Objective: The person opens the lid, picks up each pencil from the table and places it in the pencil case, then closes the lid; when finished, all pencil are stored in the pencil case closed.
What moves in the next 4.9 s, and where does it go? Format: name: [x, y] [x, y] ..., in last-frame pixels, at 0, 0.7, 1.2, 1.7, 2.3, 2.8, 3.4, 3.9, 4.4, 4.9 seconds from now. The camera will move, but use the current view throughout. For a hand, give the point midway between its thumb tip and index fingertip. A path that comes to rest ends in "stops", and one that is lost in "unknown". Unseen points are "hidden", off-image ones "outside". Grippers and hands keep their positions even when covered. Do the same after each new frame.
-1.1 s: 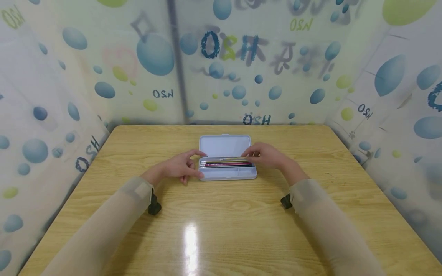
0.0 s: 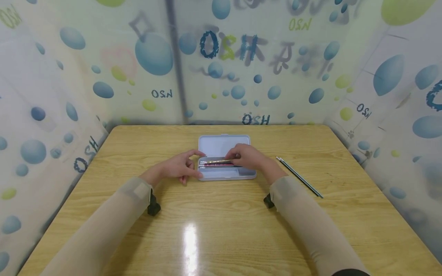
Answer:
teal green pencil: [301, 178] [301, 178] [301, 178] [301, 178] [301, 178] [302, 178] [304, 173] [305, 168] [306, 169] [304, 159]
right hand: [225, 161] [227, 162] [251, 160] [279, 161] [291, 167] [292, 170] [293, 166] [293, 163] [295, 165] [294, 157]

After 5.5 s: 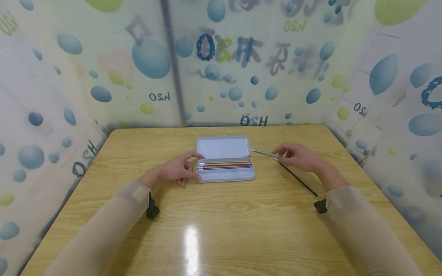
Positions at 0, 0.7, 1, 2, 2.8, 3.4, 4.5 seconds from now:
teal green pencil: [276, 156] [248, 157] [234, 158] [225, 161] stops
right hand: [272, 158] [245, 158] [236, 159] [225, 160] [253, 159] [287, 168] [285, 173]

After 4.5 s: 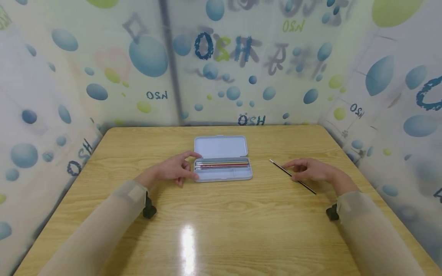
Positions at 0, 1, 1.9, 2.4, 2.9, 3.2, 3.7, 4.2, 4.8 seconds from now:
black pencil: [293, 177] [294, 172] [289, 156] [274, 152] [256, 154] [245, 156] [225, 161] [222, 165] [222, 166]
right hand: [283, 173] [288, 172] [286, 158] [270, 154] [253, 156] [242, 158] [228, 161] [220, 165] [220, 166]

